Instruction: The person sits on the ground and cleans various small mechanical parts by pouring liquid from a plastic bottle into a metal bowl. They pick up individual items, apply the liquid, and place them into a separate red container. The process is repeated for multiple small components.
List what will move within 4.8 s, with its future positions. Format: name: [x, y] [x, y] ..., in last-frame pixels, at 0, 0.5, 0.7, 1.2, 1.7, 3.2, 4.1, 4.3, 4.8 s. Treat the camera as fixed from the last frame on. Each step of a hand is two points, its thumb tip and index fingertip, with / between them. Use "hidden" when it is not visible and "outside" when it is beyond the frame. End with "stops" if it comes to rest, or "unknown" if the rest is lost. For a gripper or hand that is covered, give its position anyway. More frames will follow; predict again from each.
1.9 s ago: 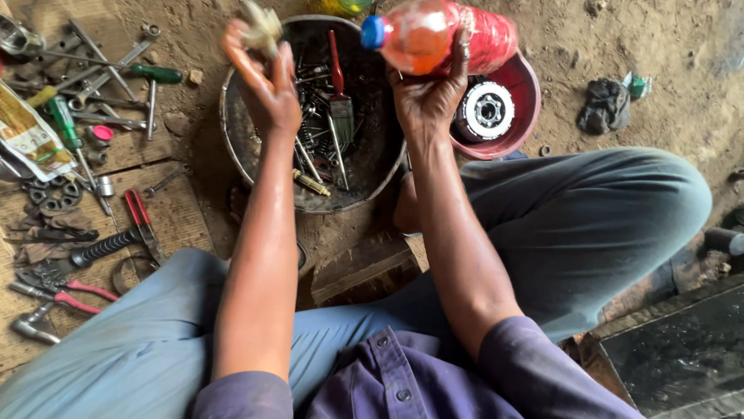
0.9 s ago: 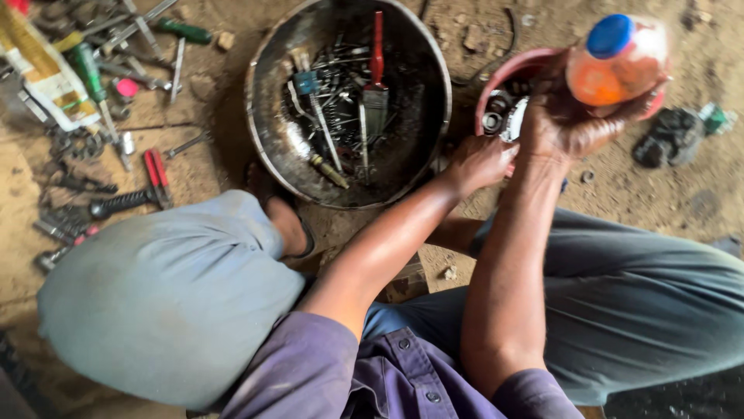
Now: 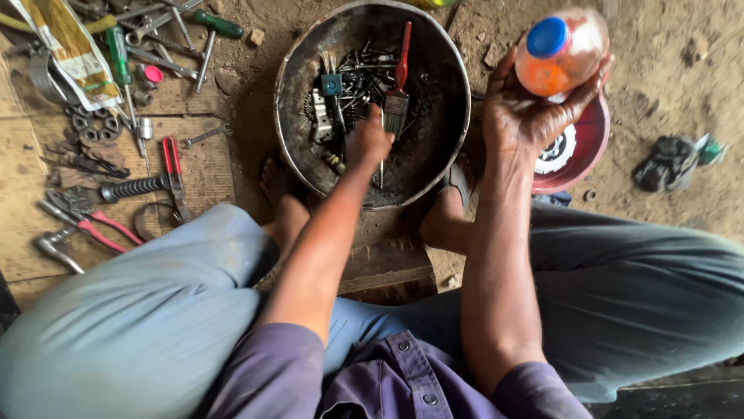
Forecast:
plastic bottle with red label and blue cap: [564, 56] [559, 55] [558, 55] [565, 59] [564, 58] [491, 62] [489, 56] [489, 56] [501, 55]
pair of long steel bolts: [381, 149] [341, 114] [341, 127] [344, 136] [375, 102] hidden hidden [365, 112] [356, 99]
left hand: [390, 134]/[375, 110] [336, 62]/[342, 72] [352, 102]/[351, 95] [367, 164]/[365, 165] [391, 80]/[388, 71] [381, 77]/[388, 96] [375, 82]/[379, 77] [379, 105]/[380, 109] [350, 65]/[352, 59]
right hand: [602, 79]/[574, 44] [596, 79]/[560, 40] [596, 78]/[566, 41] [605, 77]/[566, 40] [609, 77]/[571, 40] [431, 88]/[488, 59] [430, 93]/[486, 56] [430, 93]/[488, 57] [444, 86]/[497, 55]

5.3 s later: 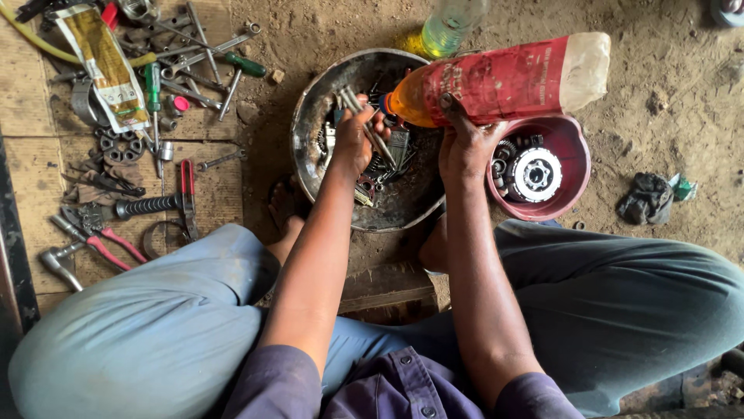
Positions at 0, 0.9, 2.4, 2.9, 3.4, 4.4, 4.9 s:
plastic bottle with red label and blue cap: [500, 84] [502, 85] [528, 94] [532, 65] [549, 71] [566, 76] [559, 74]
pair of long steel bolts: [369, 126] [355, 86] [369, 48] [349, 44] [345, 59] [347, 63] [358, 52]
left hand: [372, 101]/[367, 92] [373, 87]/[356, 72] [399, 93]/[399, 96] [377, 77]/[379, 93] [405, 96]/[385, 75] [411, 94]/[391, 74] [387, 74]/[376, 80]
right hand: [449, 108]/[495, 88] [452, 106]/[491, 86] [542, 96]/[529, 74] [471, 96]/[536, 75] [480, 93]/[542, 71] [500, 94]/[547, 76] [498, 91]/[540, 74]

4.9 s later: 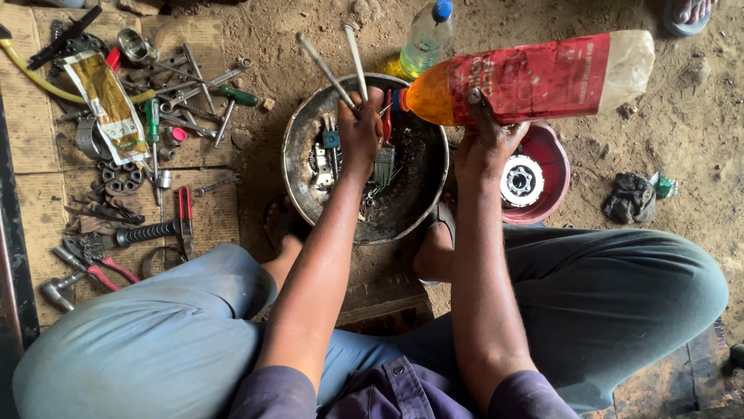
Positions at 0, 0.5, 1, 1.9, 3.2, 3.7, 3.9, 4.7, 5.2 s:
plastic bottle with red label and blue cap: [527, 81] [516, 86] [517, 88] [523, 89] [523, 90] [498, 102] [508, 103] [557, 87] [560, 82]
pair of long steel bolts: [344, 74] [361, 74] [356, 58] [345, 85] [366, 96] [378, 84] [381, 73] [389, 107] [392, 116]
left hand: [372, 92]/[363, 98] [385, 108]/[368, 86] [378, 101]/[381, 89] [393, 114]/[378, 99] [369, 114]/[376, 135] [395, 119]/[401, 107] [390, 114]/[394, 97] [392, 144]/[399, 123] [389, 146]/[396, 135]
right hand: [473, 100]/[510, 82] [472, 100]/[504, 82] [478, 101]/[507, 83] [480, 101]/[508, 81] [488, 101]/[506, 83] [519, 105]/[494, 87] [523, 104]/[506, 87] [501, 95]/[542, 74] [513, 89]/[533, 75]

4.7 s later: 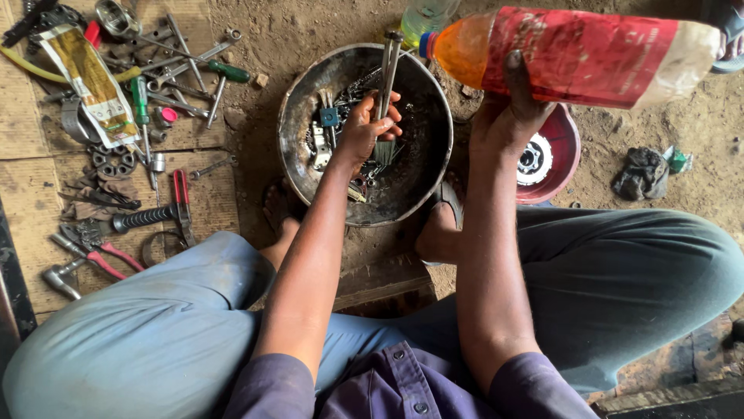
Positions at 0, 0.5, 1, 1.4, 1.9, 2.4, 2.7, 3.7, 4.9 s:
plastic bottle with red label and blue cap: [572, 56] [575, 50] [477, 55] [465, 40] stops
pair of long steel bolts: [387, 81] [390, 91] [361, 42] [363, 61] [383, 75] [436, 74] [432, 75] [586, 123] [560, 138]
left hand: [390, 122]/[397, 99] [388, 124]/[394, 112] [348, 73]/[357, 74] [352, 84]/[365, 88] [356, 80]/[378, 99] [385, 106]/[388, 127] [398, 118]/[398, 130] [314, 131]/[313, 131] [327, 139]/[325, 141]
right hand: [509, 66]/[555, 42] [523, 59]/[545, 43] [514, 40]/[467, 49] [501, 39]/[468, 55] [383, 80]/[376, 81] [442, 57]/[435, 61] [450, 57]/[445, 67] [588, 112]/[590, 114] [415, 115]/[418, 101]

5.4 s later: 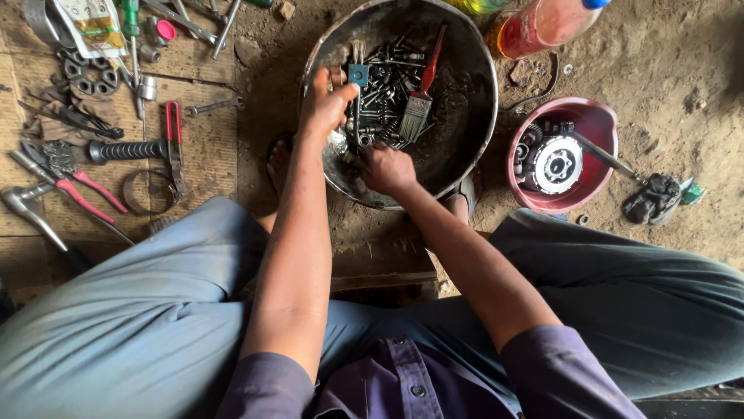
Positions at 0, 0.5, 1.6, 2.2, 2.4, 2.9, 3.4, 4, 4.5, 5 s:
plastic bottle with red label and blue cap: [546, 23] [546, 23] [562, 72] [614, 84] [553, 79] [566, 85] [560, 90] [561, 92] [542, 94] [557, 91]
brass cylindrical part: [362, 163] [373, 121] [365, 114] [397, 111] [400, 111] stops
pale metal bracket: [337, 91] [355, 113] [357, 115] [388, 117] [389, 117] [387, 113] stops
left hand: [353, 91]/[341, 81] [373, 104]/[377, 94] [369, 102]/[374, 91] [387, 79]/[409, 80] [393, 82]/[412, 85] [402, 84]/[408, 87] [405, 84]/[411, 84] [399, 76]/[414, 71] [398, 74]/[415, 68] [407, 79]/[410, 69]
right hand: [365, 168]/[365, 155] [394, 101]/[395, 91] [550, 88]/[584, 56] [571, 96]/[589, 76] [492, 107]/[543, 75] [492, 107]/[540, 73] [486, 108]/[525, 80] [489, 113]/[529, 80] [475, 124]/[508, 86] [481, 118]/[514, 83]

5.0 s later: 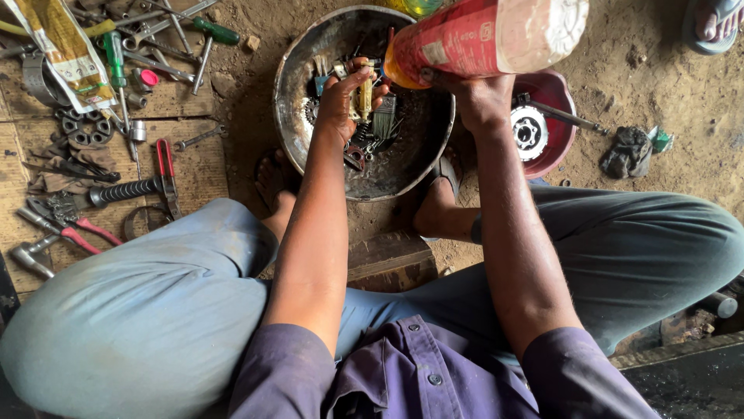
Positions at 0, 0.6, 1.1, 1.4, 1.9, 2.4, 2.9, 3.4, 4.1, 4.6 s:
plastic bottle with red label and blue cap: [484, 41] [488, 40] [512, 33] [513, 35] [497, 39] [490, 46] [495, 43] [498, 40] [517, 37] [520, 38]
brass cylindrical part: [365, 93] [365, 90] [367, 95] [370, 89] [364, 79] [358, 73] [353, 74] [360, 74] [376, 80] [370, 80]
pale metal bracket: [353, 102] [354, 101] [351, 84] [352, 82] [360, 107] [356, 97] [354, 95] [355, 99] [353, 89] [352, 80]
left hand: [364, 70]/[366, 64] [361, 72]/[373, 62] [378, 93]/[371, 72] [374, 81]/[375, 76] [363, 61]/[370, 71] [351, 57]/[358, 61] [354, 57]/[344, 50] [365, 66]/[352, 48] [374, 76]/[369, 53] [374, 92]/[371, 75]
right hand: [429, 79]/[449, 45] [437, 75]/[460, 39] [452, 63]/[477, 30] [452, 64]/[474, 32] [439, 70]/[461, 38] [433, 81]/[455, 44] [436, 79]/[459, 43] [439, 77]/[464, 40] [462, 57]/[497, 21] [460, 60]/[484, 30]

